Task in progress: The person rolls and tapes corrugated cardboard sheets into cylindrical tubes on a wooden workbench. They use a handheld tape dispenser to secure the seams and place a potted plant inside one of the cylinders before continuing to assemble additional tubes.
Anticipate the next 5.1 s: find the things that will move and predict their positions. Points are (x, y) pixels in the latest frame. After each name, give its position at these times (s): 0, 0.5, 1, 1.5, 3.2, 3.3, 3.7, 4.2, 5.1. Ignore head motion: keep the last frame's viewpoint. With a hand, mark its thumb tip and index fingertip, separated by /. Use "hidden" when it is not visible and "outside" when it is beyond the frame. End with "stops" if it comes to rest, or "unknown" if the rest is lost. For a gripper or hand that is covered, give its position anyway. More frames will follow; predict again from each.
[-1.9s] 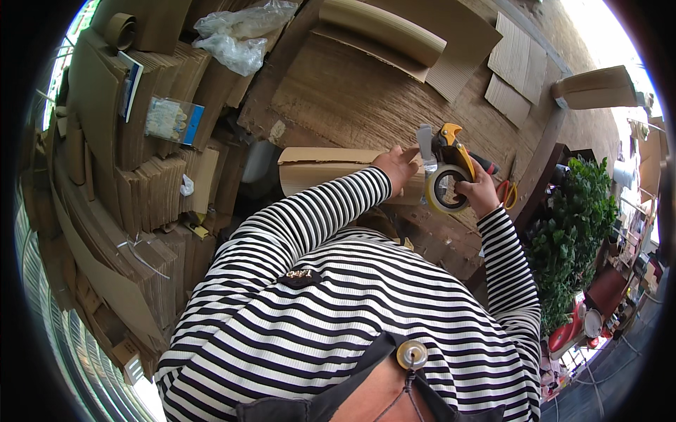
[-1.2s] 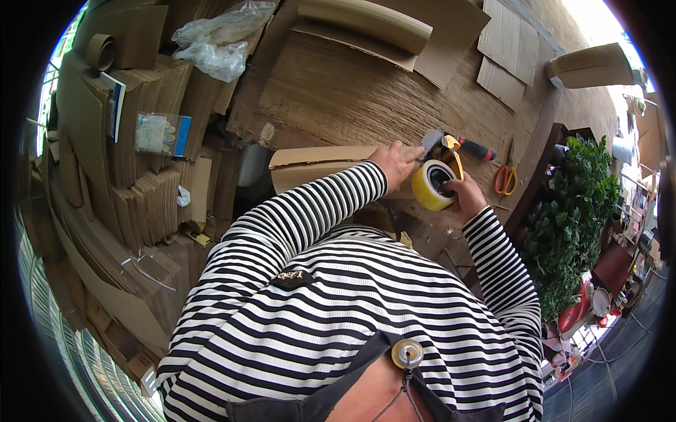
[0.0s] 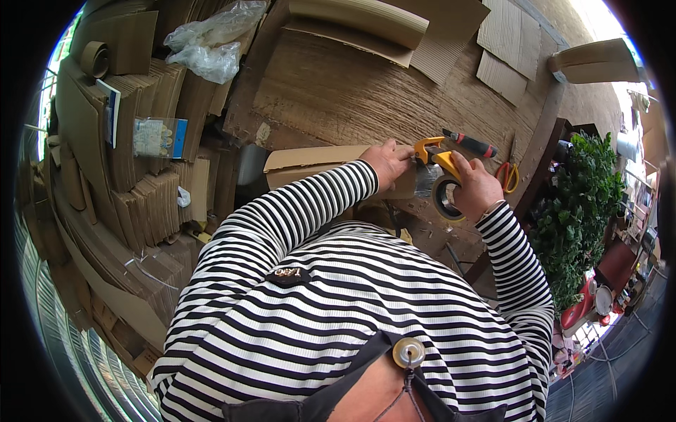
yellow tape dispenser with tape roll: (444, 172) (455, 163) (438, 173) (464, 170) (453, 188) (449, 187) (428, 165) (420, 159) (419, 207)
small scrap of clear tape: (427, 139) (420, 145) (422, 150) (423, 155) (406, 110) stops
right hand: (456, 189)/(455, 157) (462, 183)/(462, 151) (449, 195)/(451, 159) (471, 189)/(469, 156) (455, 212)/(461, 179) (451, 210)/(457, 179) (426, 174)/(443, 154) (415, 165)/(437, 145) (415, 236)/(434, 204)

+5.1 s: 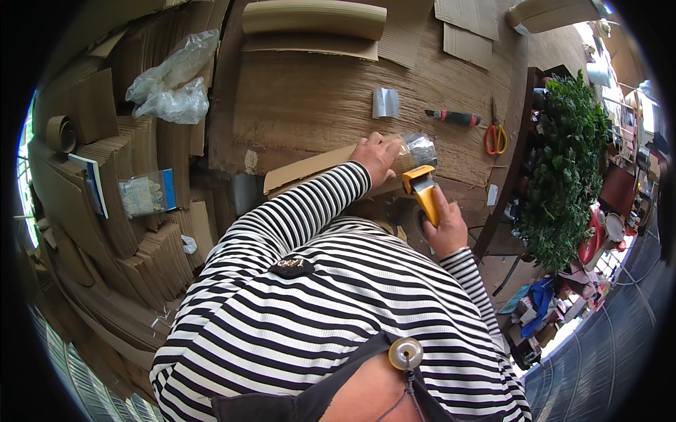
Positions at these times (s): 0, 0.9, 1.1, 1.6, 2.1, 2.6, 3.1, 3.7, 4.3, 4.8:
yellow tape dispenser with tape roll: (423, 192) (433, 236) (427, 242) (408, 197) (405, 181) (415, 224) (409, 212) (391, 179) (416, 202) (394, 161)
cardboard tube with potted plant inside: (349, 173) (352, 175) (351, 174) (348, 174) (344, 165) (346, 155) (347, 185) (330, 155) (326, 143) (325, 151)
left hand: (391, 174)/(401, 142) (392, 178)/(391, 128) (389, 178)/(389, 126) (383, 167)/(384, 125) (366, 156)/(380, 113) (376, 160)/(379, 106) (382, 172)/(388, 142) (357, 147)/(366, 100) (360, 147)/(356, 90) (358, 136)/(356, 89)
right hand: (426, 220)/(436, 186) (428, 262)/(442, 236) (423, 264)/(434, 242) (405, 218)/(415, 192) (400, 206)/(414, 179) (412, 249)/(422, 224) (409, 235)/(418, 208) (390, 203)/(399, 177) (418, 229)/(428, 201) (397, 185)/(402, 160)

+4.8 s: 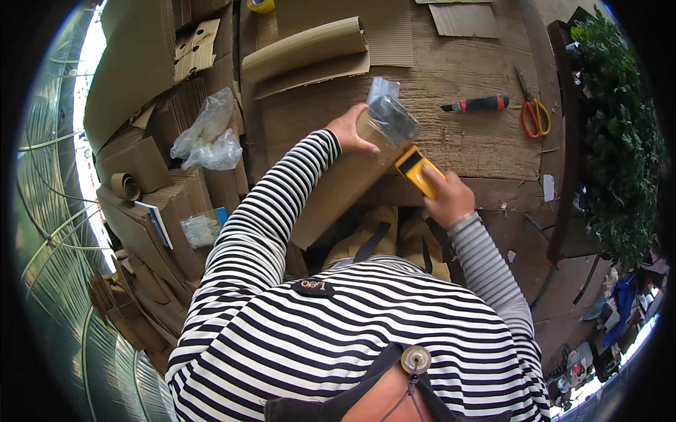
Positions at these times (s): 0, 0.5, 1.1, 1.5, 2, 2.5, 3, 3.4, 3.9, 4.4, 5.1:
yellow tape dispenser with tape roll: (418, 171) (412, 185) (425, 188) (437, 214) (433, 209) (420, 175) (420, 184) (465, 239) (448, 220) (428, 195) (452, 219)
cardboard tube with potted plant inside: (348, 174) (361, 181) (358, 170) (370, 196) (358, 175) (351, 172) (363, 191) (368, 190) (375, 207) (365, 188) (376, 205)
left hand: (375, 152)/(367, 105) (395, 178)/(383, 125) (381, 155)/(376, 107) (394, 167)/(403, 148) (394, 170)/(373, 118) (378, 151)/(377, 112) (397, 179)/(385, 122) (399, 179)/(386, 121) (408, 175)/(416, 147) (402, 170)/(379, 117) (411, 184)/(419, 148)
right hand: (428, 196)/(425, 168) (416, 214)/(422, 182) (431, 215)/(432, 184) (441, 240)/(445, 212) (444, 240)/(445, 208) (428, 200)/(427, 170) (424, 216)/(431, 182) (470, 266)/(473, 239) (454, 245)/(457, 218) (443, 225)/(443, 190) (457, 247)/(461, 217)

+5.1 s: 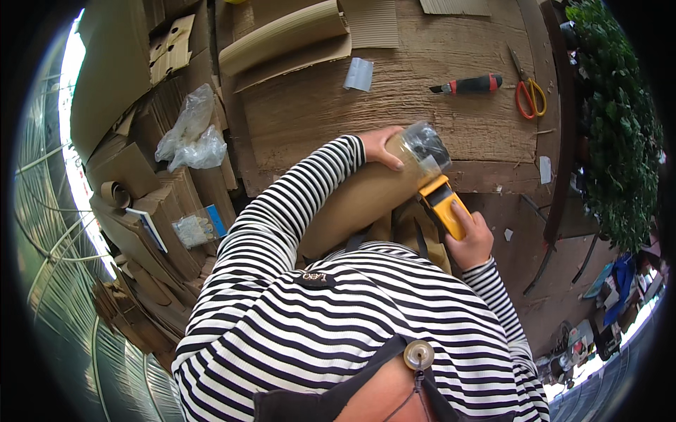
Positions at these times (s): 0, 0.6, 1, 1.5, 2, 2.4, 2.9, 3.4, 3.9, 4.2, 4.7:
yellow tape dispenser with tape roll: (445, 205) (454, 209) (418, 156) (487, 177) (449, 167) (472, 150) (444, 200) (412, 209) (438, 212) (410, 149) (455, 147)
cardboard tube with potted plant inside: (365, 193) (354, 173) (348, 163) (351, 159) (351, 161) (350, 152) (355, 130) (348, 126) (351, 164) (354, 183) (354, 178)
left hand: (400, 170)/(408, 131) (392, 160)/(369, 102) (378, 146)/(375, 97) (400, 185)/(408, 127) (386, 186)/(373, 130) (403, 174)/(404, 120) (405, 142)/(413, 94) (413, 138)/(414, 91) (407, 181)/(399, 128) (395, 209)/(373, 158) (407, 202)/(403, 147)
right hand: (451, 233)/(454, 203) (466, 241)/(470, 210) (421, 176)/(420, 148) (497, 198)/(504, 159) (471, 190)/(455, 156) (485, 164)/(481, 136) (449, 212)/(452, 188) (418, 222)/(420, 195) (457, 227)/(442, 195) (432, 154)/(405, 126) (470, 153)/(451, 131)

